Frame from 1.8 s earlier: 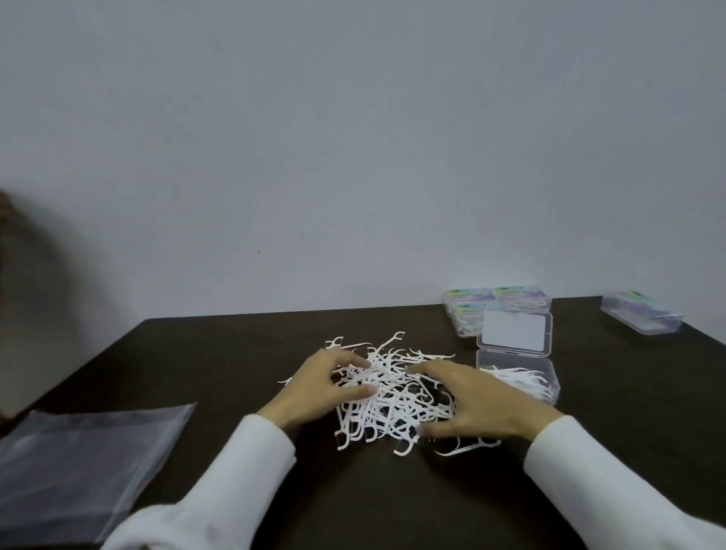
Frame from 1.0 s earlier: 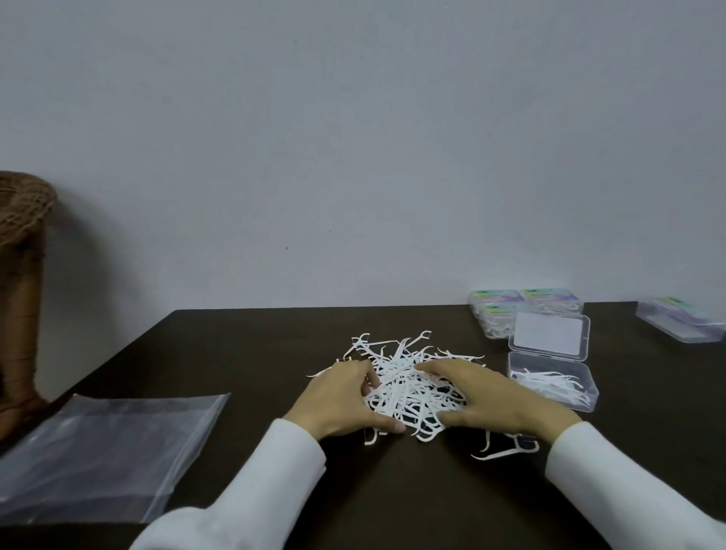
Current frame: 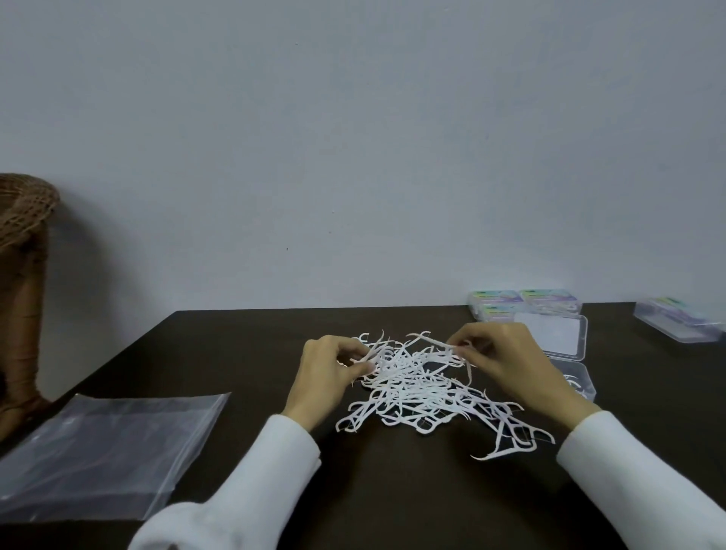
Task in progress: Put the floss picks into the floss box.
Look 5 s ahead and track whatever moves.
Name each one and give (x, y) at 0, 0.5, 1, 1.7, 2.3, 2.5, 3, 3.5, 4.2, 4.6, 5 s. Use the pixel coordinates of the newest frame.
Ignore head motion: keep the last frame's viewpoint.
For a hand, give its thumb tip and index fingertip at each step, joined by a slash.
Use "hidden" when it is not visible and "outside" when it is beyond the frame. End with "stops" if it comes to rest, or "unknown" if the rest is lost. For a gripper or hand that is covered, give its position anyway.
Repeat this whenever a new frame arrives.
bunch of white floss picks: (370, 356) (426, 334) (504, 324) (549, 349) (537, 364) (541, 372) hidden hidden hidden hidden hidden
bunch of white floss picks: (451, 349) (524, 326) (550, 333) (573, 348) (566, 372) (560, 376) hidden hidden hidden hidden hidden
left hand: (377, 362)/(377, 355) (433, 350)/(433, 341) (518, 331)/(505, 324) (560, 355)/(555, 348) (545, 380)/(547, 354) (542, 381)/(545, 351) (511, 349)/(525, 341) (411, 375)/(420, 369) (365, 403)/(369, 389) (393, 397)/(395, 371) (392, 382)/(394, 374)
right hand: (449, 350)/(445, 346) (530, 325)/(527, 317) (563, 339)/(562, 330) (590, 340)/(574, 341) (554, 355)/(552, 359) (556, 372)/(555, 370) (541, 360)/(539, 360) (453, 414)/(452, 362) (433, 386)/(434, 368) (421, 391)/(421, 368) (429, 384)/(429, 379)

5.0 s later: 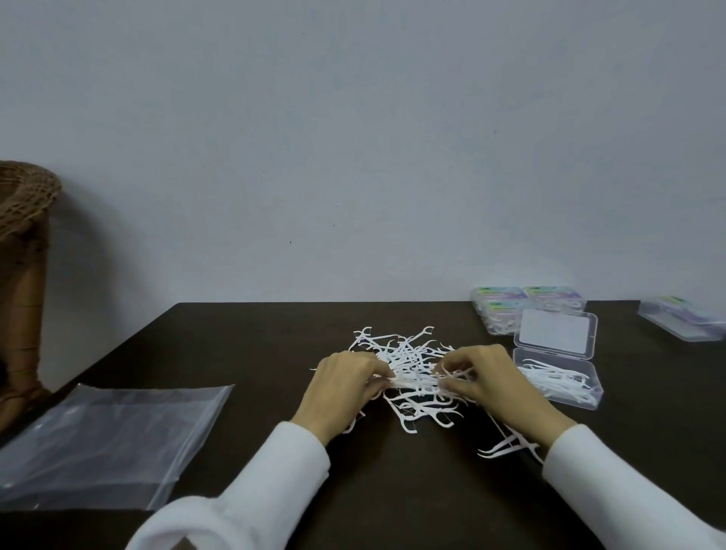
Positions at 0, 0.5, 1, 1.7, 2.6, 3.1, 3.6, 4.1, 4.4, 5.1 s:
bunch of white floss picks: (391, 381) (376, 360) (374, 345) (463, 327) (541, 334) (542, 355) (542, 343) (542, 358) hidden hidden
bunch of white floss picks: (442, 380) (461, 365) (473, 346) (573, 336) (602, 346) (610, 325) (591, 329) (598, 326) (583, 326) (569, 348)
left hand: (396, 377)/(398, 368) (382, 359)/(379, 351) (382, 352)/(380, 345) (461, 335)/(460, 333) (539, 333)/(534, 328) (542, 353)/(545, 341) (538, 338)/(544, 329) (539, 351)/(549, 345) (574, 351)/(561, 339) (557, 357)/(552, 351)
right hand: (433, 379)/(433, 374) (445, 362)/(445, 355) (456, 343)/(459, 334) (566, 331)/(569, 318) (585, 332)/(588, 322) (610, 305)/(619, 298) (588, 309)/(594, 300) (600, 305)/(606, 298) (584, 308)/(589, 299) (563, 339)/(562, 332)

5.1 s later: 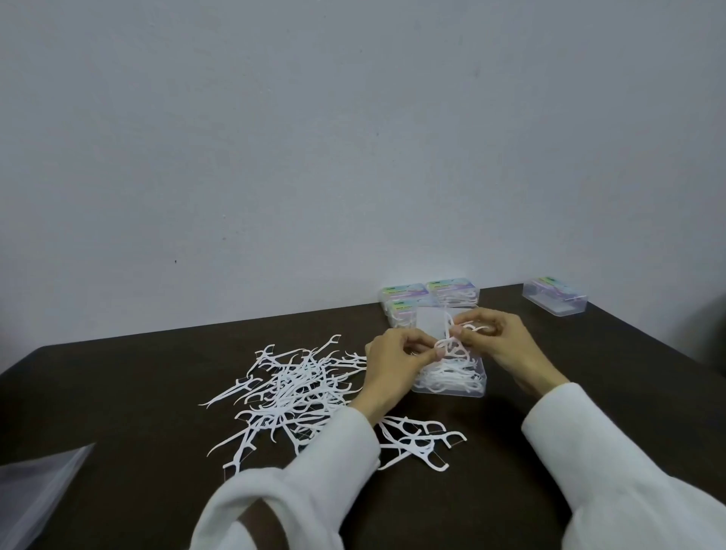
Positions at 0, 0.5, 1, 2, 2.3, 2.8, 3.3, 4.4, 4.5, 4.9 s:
bunch of white floss picks: (456, 340) (462, 340) (449, 343) (463, 349) (452, 364) hidden hidden hidden hidden hidden
bunch of white floss picks: hidden hidden hidden hidden hidden hidden hidden (317, 374) (320, 370) (341, 359)
left hand: (448, 350)/(443, 345) (443, 355)/(441, 345) (421, 332)/(422, 334) (425, 349)/(425, 341) (424, 342)/(428, 336) (420, 349)/(432, 349) (321, 372)/(331, 365) (273, 404)/(276, 386) (269, 401)/(274, 387) (280, 400)/(276, 389)
right hand: (450, 333)/(450, 325) (456, 332)/(454, 327) (453, 338)/(456, 333) (470, 339)/(471, 336) (452, 362)/(457, 359) (444, 358)/(443, 358) (374, 378)/(362, 365) (312, 376)/(305, 365) (317, 374)/(310, 363) (337, 358)/(329, 349)

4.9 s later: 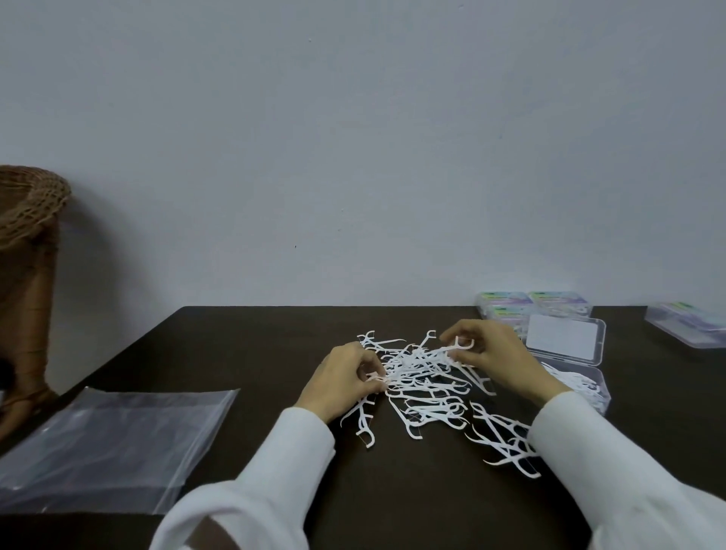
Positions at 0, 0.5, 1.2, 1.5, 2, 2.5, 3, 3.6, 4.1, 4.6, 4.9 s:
bunch of white floss picks: (382, 379) (391, 371) (481, 338) (522, 339) (568, 360) (570, 362) (581, 373) hidden hidden hidden hidden
bunch of white floss picks: (450, 354) (469, 344) (563, 325) (570, 338) (600, 340) (623, 330) (599, 337) (569, 345) (594, 326) (568, 341) (581, 331)
left hand: (389, 382)/(385, 371) (387, 369)/(388, 370) (473, 347)/(473, 344) (518, 349)/(517, 346) (566, 359)/(559, 357) (567, 356)/(565, 348) (554, 365)/(586, 367) (532, 368)/(540, 355) (508, 329)/(508, 316) (516, 329)/(526, 327) (560, 347)/(554, 338)
right hand: (446, 352)/(439, 343) (465, 338)/(462, 331) (568, 320)/(571, 307) (573, 335)/(578, 324) (593, 326)/(598, 322) (621, 317)/(626, 310) (593, 331)/(590, 325) (567, 347)/(564, 340) (589, 326)/(591, 318) (561, 342)/(560, 336) (581, 334)/(576, 328)

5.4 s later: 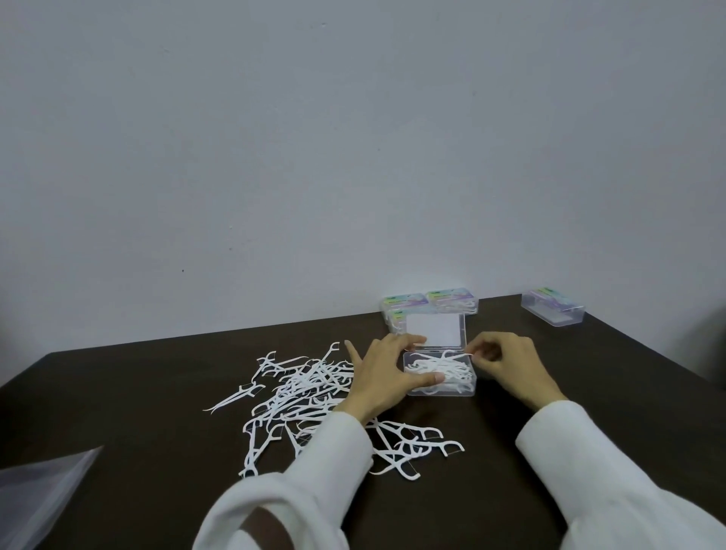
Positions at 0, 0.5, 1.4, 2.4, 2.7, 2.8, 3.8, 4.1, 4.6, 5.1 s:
bunch of white floss picks: hidden hidden hidden hidden (322, 427) (323, 428) (319, 407) (349, 370) (413, 338) (444, 358)
bunch of white floss picks: (412, 447) (412, 447) (412, 447) (412, 447) (398, 439) (395, 435) (391, 406) (435, 358) (461, 362) (466, 368)
left hand: (446, 366)/(427, 335) (428, 357)/(437, 345) (421, 352)/(421, 346) (360, 392)/(372, 380) (326, 443)/(332, 402) (329, 445)/(333, 406) (317, 399)/(314, 405) (339, 369)/(339, 369) (415, 336)/(412, 341) (436, 347)/(437, 343)
right hand: (470, 358)/(462, 354) (458, 353)/(453, 349) (439, 375)/(436, 370) (401, 392)/(391, 390) (393, 461)/(389, 406) (397, 452)/(389, 411) (400, 406)/(399, 404) (448, 364)/(444, 355) (463, 365)/(456, 354) (462, 373)/(466, 366)

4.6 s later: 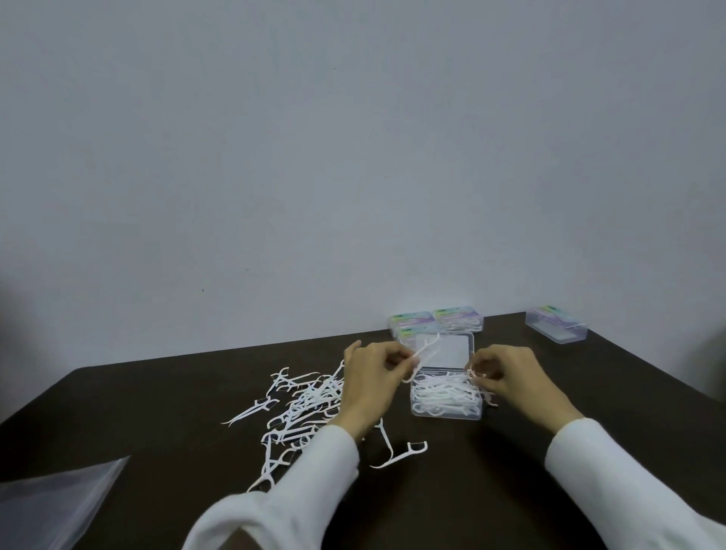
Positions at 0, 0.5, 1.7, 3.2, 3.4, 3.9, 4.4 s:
bunch of white floss picks: (421, 354) (450, 374) hidden hidden hidden hidden hidden
bunch of white floss picks: (467, 378) (472, 382) (477, 365) (500, 350) (468, 364) (463, 385) hidden
left hand: (422, 351)/(419, 357) (443, 363)/(444, 359) (445, 367)/(452, 362) (438, 379)/(459, 374) (427, 382)/(456, 372) (446, 377)/(440, 373) (450, 374)/(439, 368)
right hand: (469, 380)/(462, 369) (468, 388)/(472, 381) (484, 365)/(471, 358) (512, 345)/(511, 340) (478, 368)/(479, 361) (469, 386)/(467, 384) (468, 394)/(469, 388)

